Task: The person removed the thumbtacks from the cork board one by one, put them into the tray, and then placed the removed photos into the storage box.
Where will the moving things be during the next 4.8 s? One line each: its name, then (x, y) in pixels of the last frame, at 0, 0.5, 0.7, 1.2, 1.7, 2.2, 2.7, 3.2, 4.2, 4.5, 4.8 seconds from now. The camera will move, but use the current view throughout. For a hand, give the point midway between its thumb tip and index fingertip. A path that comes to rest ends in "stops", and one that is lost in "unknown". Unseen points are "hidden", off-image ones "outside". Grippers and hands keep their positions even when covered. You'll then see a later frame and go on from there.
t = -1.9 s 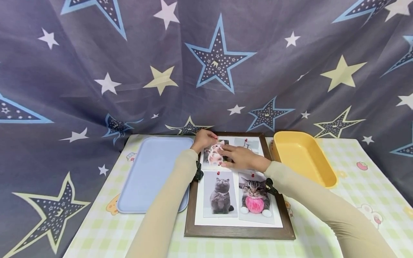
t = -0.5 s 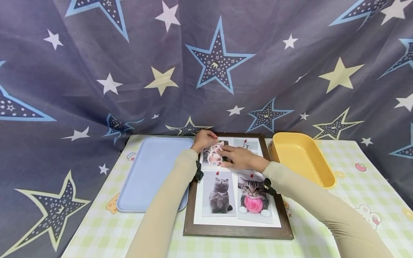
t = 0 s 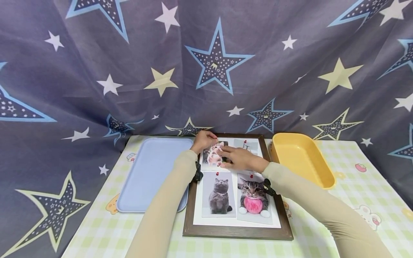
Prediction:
red thumbtack: (216, 140) (216, 140) (216, 140) (216, 140) (215, 140) (214, 139) (213, 137) (210, 136) (200, 135) (194, 136) (187, 138)
left hand: (212, 140) (212, 140) (212, 139) (211, 140) (211, 140) (210, 138) (208, 136) (205, 136) (195, 135) (189, 136) (183, 138)

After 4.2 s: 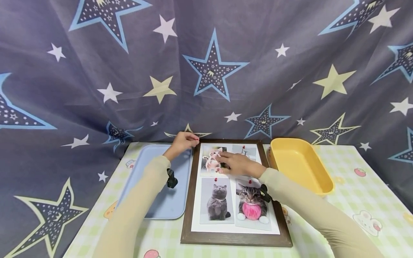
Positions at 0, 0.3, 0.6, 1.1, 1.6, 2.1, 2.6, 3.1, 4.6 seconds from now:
red thumbtack: (198, 140) (193, 142) (186, 144) (176, 145) (168, 149) (165, 153) stops
left hand: (194, 141) (188, 142) (181, 144) (173, 145) (164, 148) (161, 153) stops

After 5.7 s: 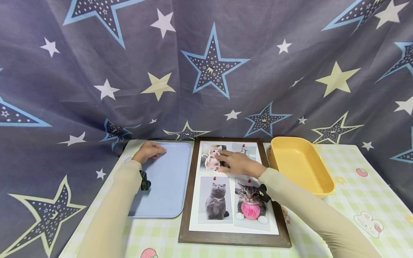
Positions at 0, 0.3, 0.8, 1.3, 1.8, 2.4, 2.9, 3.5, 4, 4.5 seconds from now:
left hand: (161, 151) (161, 150) (157, 147) (170, 140) (191, 146) (194, 147) (196, 148) (198, 150) (200, 153) (199, 155)

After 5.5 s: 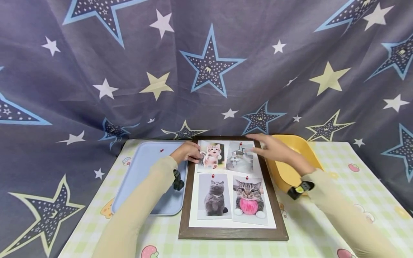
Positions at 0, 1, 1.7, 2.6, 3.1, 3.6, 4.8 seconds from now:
photo of a pale pink kitten: (211, 156) (212, 155) (212, 155) (211, 156) (211, 155) (211, 155) (211, 146)
left hand: (197, 153) (197, 153) (198, 154) (197, 154) (197, 153) (197, 152) (196, 140)
right hand: (243, 142) (304, 150) (308, 155) stops

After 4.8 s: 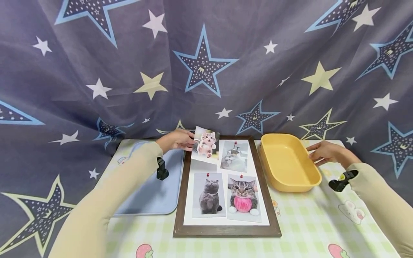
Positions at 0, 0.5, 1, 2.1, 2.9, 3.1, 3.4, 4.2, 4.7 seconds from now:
photo of a pale pink kitten: (206, 145) (218, 142) (233, 140) (262, 147) (269, 150) (274, 151) (276, 154) (282, 157) (282, 157)
left hand: (191, 140) (203, 136) (216, 136) (245, 142) (255, 143) (260, 145) (262, 148) (265, 152) (268, 153)

